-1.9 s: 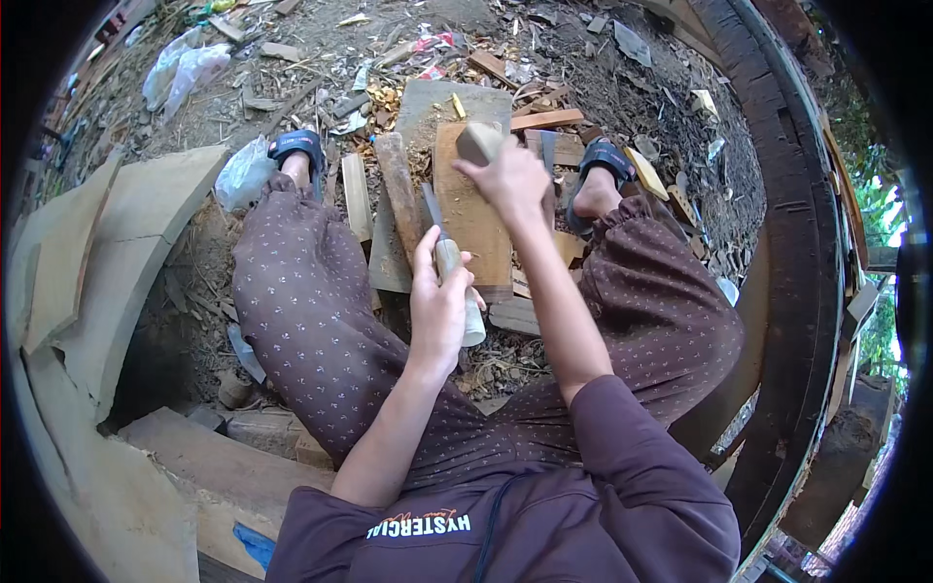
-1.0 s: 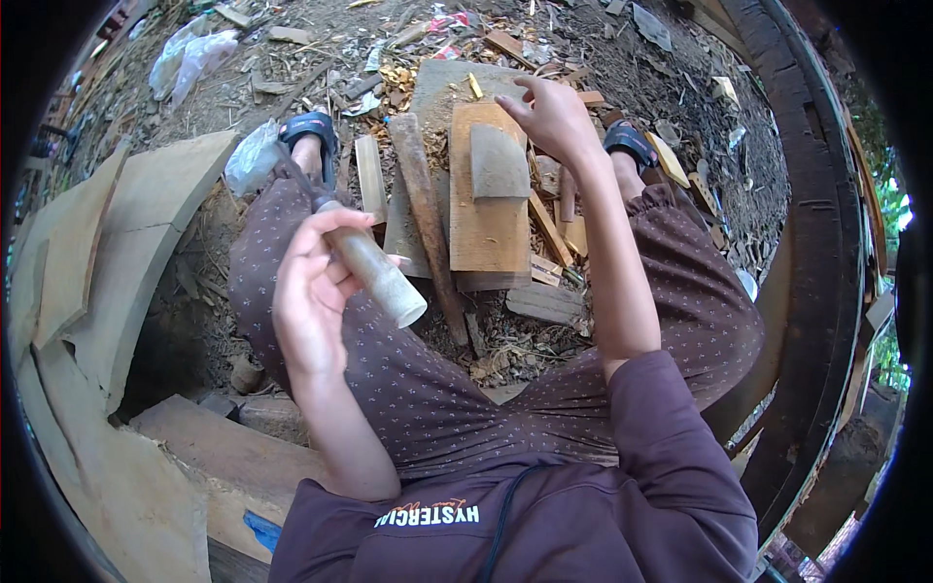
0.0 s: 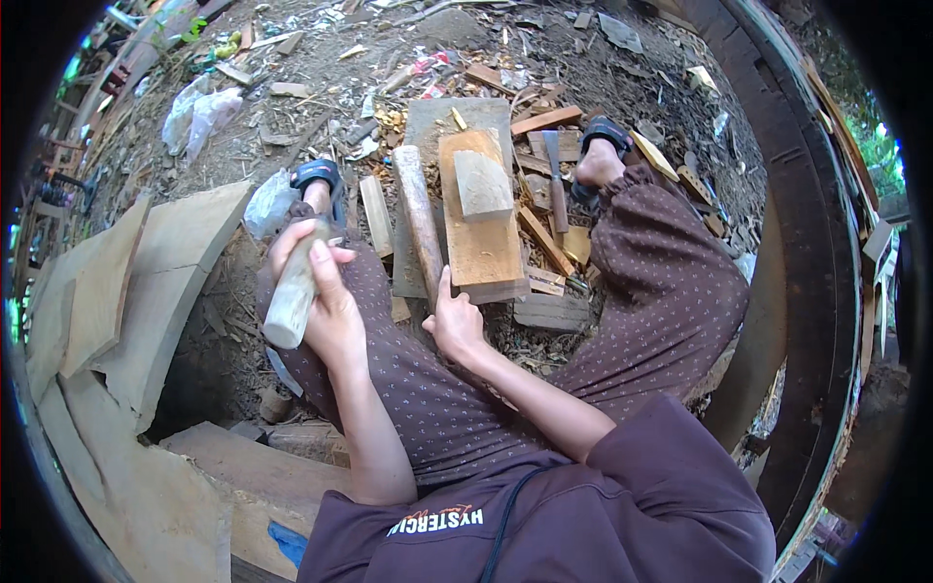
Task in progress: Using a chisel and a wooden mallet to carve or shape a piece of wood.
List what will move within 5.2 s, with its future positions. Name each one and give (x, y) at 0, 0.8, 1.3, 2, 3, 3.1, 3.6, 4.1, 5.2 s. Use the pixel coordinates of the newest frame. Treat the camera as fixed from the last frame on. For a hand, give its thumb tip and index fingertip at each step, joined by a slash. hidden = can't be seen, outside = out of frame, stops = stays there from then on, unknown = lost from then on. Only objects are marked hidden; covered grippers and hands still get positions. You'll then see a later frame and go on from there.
chisel with pale handle: (302, 271) (422, 224) (555, 219) (560, 205) (538, 147) (535, 145) (539, 142) (528, 124) (529, 136)
long wooden club mallet: (424, 233) (551, 187) (672, 212) (727, 287) (699, 205) (650, 212) (691, 173) (731, 170) (710, 155)
left hand: (314, 243)/(308, 225) (451, 206)/(437, 196) (585, 202)/(565, 207) (581, 191)/(567, 196) (570, 141)/(549, 144) (568, 136)/(548, 140) (569, 135)/(551, 135) (560, 120)/(544, 118) (554, 129)/(536, 130)
right hand: (430, 326)/(453, 264) (564, 280)/(570, 255) (626, 325)/(634, 329) (645, 380)/(654, 381) (633, 332)/(644, 334) (636, 336)/(647, 339) (662, 306)/(671, 311) (661, 276)/(665, 289) (665, 287)/(670, 294)

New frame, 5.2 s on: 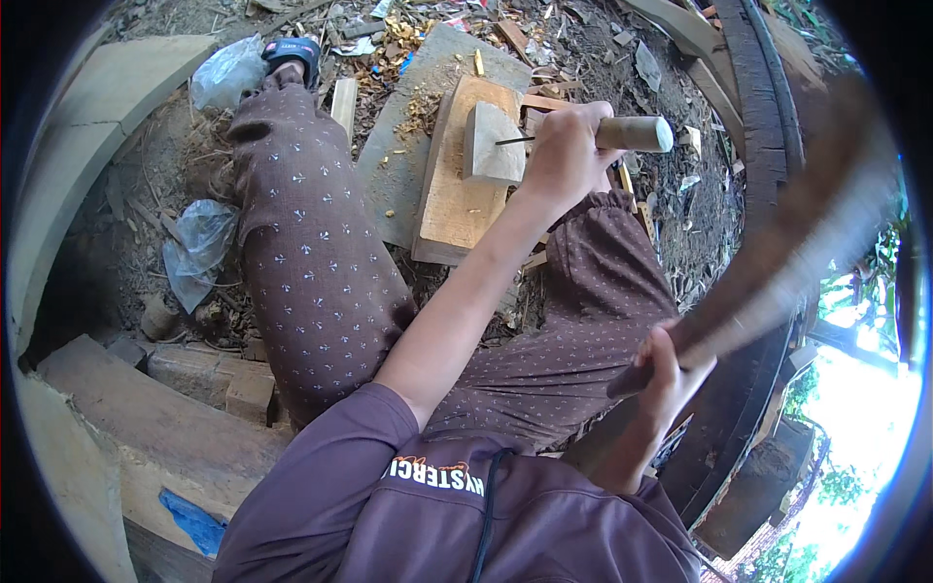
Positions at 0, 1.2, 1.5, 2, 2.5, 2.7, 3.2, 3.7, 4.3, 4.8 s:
chisel with pale handle: (592, 134) (587, 126) (593, 126) (596, 131) (583, 120) (590, 121) (590, 96) (566, 84) (587, 122) (585, 109)
long wooden club mallet: (765, 270) (708, 237) (738, 249) (725, 206) (685, 164) (743, 199) (696, 174) (691, 163) (735, 206) (684, 190)
left hand: (619, 143)/(603, 134) (616, 140)/(602, 125) (624, 140)/(608, 129) (612, 144)/(609, 125) (600, 134)/(600, 115) (610, 139)/(611, 120) (604, 120)/(589, 108) (590, 105)/(572, 94) (622, 140)/(603, 128) (619, 135)/(607, 121)
right hand: (656, 329)/(657, 336) (657, 335)/(665, 344) (655, 333)/(659, 338) (701, 326)/(713, 316) (710, 312)/(729, 298) (707, 308)/(724, 290) (697, 271)/(708, 257) (670, 231)/(687, 223) (690, 297)/(711, 281) (667, 302)/(687, 286)

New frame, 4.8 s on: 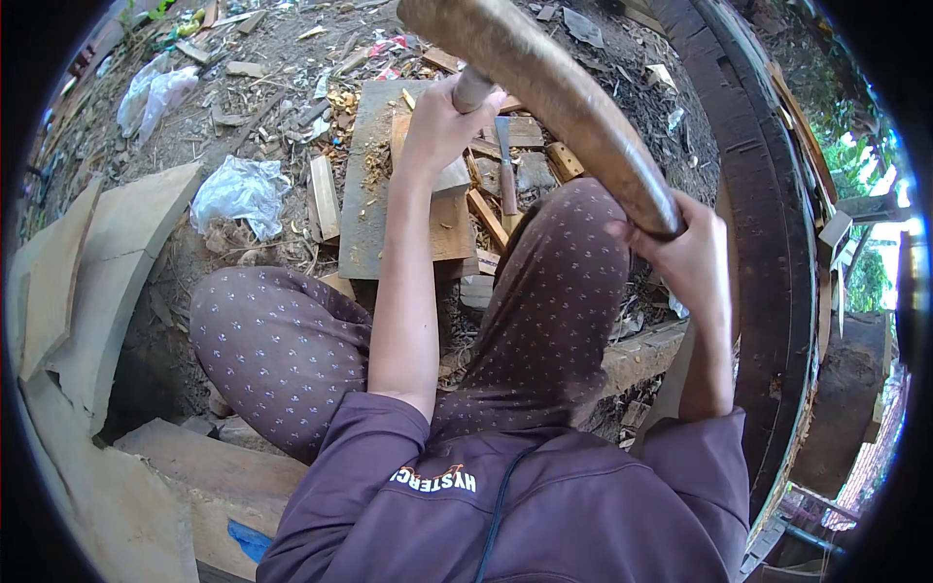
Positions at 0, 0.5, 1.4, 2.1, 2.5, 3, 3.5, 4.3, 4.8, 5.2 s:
chisel with pale handle: (465, 99) (472, 107) (473, 111) (484, 112) (485, 114) (444, 64) (396, 92) (429, 99) (430, 99) (419, 97)
long wooden club mallet: (583, 117) (613, 156) (668, 196) (571, 170) (604, 191) (609, 181) (570, 175) (562, 173) (557, 173) (553, 170)
small grey wood block: (450, 172) (450, 172) (450, 172) (450, 172) (450, 172) (418, 161) (435, 167) (442, 171) stops
left hand: (504, 103)/(494, 98) (509, 110)/(498, 98) (502, 120)/(494, 109) (510, 122)/(502, 110) (513, 113)/(497, 105) (477, 67)/(471, 48) (434, 86)/(406, 64) (457, 94)/(438, 64) (460, 96)/(440, 68) (443, 91)/(430, 62)
right hand: (619, 233)/(645, 208) (610, 262)/(627, 236) (622, 265)/(644, 228) (561, 271)/(581, 257) (598, 270)/(600, 249) (601, 220)/(589, 208) (566, 218)/(573, 235) (559, 210)/(560, 226) (552, 211)/(554, 223) (551, 211)/(555, 225)

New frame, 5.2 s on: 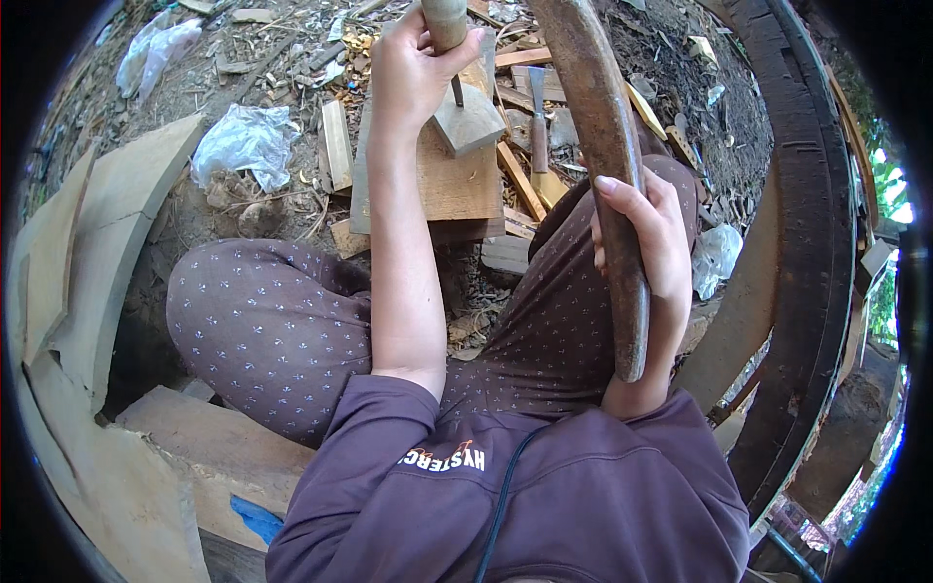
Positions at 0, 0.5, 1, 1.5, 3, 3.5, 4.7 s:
chisel with pale handle: (448, 35) (435, 37) (441, 37) (465, 41) stops
long wooden club mallet: (606, 131) (600, 141) (594, 144) (695, 119) (738, 119) (632, 84) (736, 118)
left hand: (477, 29)/outside (473, 34)/(463, 2) (477, 36)/outside (495, 40)/(472, 32) (495, 35)/(472, 27) (494, 35)/(469, 30) (503, 35)/(475, 24)
right hand: (602, 179)/(602, 195) (592, 181)/(595, 194) (587, 182)/(586, 192) (668, 202)/(652, 179) (648, 212)/(654, 180) (605, 204)/(622, 174) (639, 227)/(650, 178)

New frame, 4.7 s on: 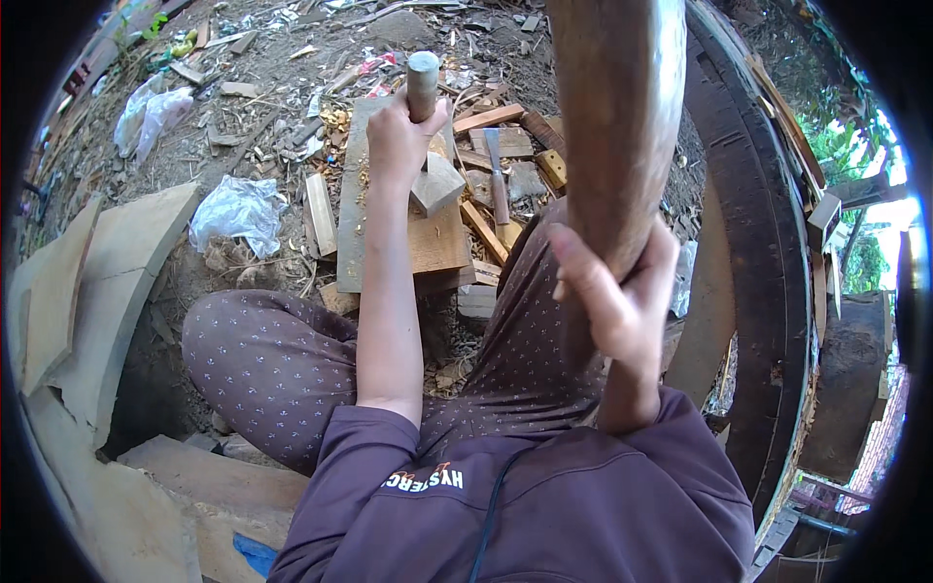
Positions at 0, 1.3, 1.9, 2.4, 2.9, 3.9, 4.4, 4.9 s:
chisel with pale handle: (421, 111) (396, 104) (380, 119) (386, 118) (391, 113) (400, 103) (405, 99) (412, 103)
long wooden club mallet: (615, 131) (558, 142) (559, 169) (556, 175) (552, 173) (536, 172) (559, 160) (538, 106)
left hand: (449, 107)/(427, 100) (433, 93)/(423, 96) (391, 102)/(385, 80) (398, 100)/(393, 74) unknown
right hand: (547, 235)/(561, 200) (534, 186)/(536, 202) (555, 168)/(538, 194) (551, 168)/(532, 193) (544, 168)/(530, 198) (526, 171)/(519, 200) (542, 170)/(538, 185) (532, 176)/(547, 134)

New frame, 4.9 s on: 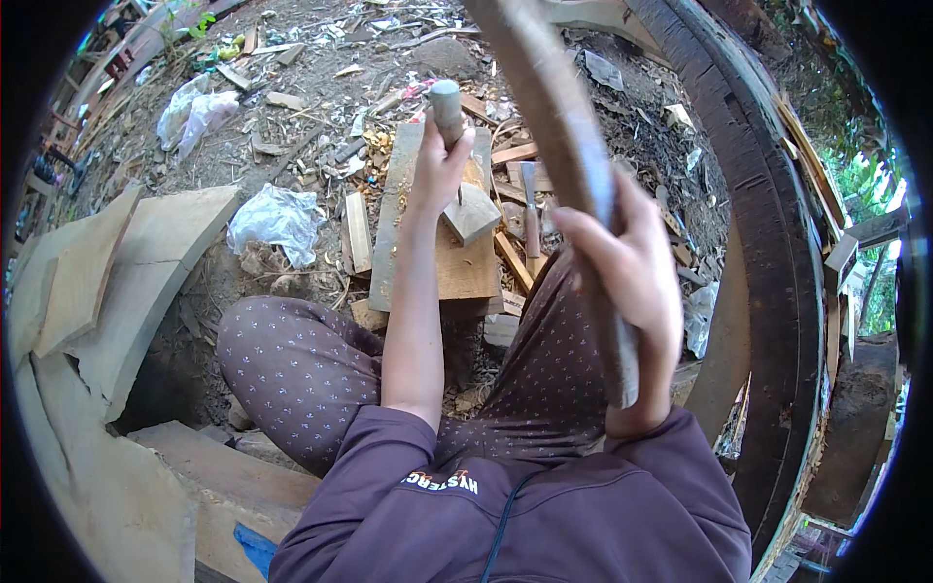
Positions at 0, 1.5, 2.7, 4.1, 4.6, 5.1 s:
chisel with pale handle: (452, 136) (460, 142) (458, 144) (419, 155) (433, 154) (436, 152)
long wooden club mallet: (571, 153) (593, 184) (617, 184) (577, 226) (569, 223) (566, 223)
left hand: (472, 133)/(454, 110) (482, 136)/(471, 119) (480, 145)/(469, 127) (436, 141)/(409, 114) (450, 140)/(426, 117) (450, 141)/(429, 118)
right hand: (562, 220)/(578, 179) (572, 261)/(585, 229) (573, 261)/(589, 229) (572, 225)/(559, 253) (566, 226)/(556, 254) (561, 227)/(549, 250)

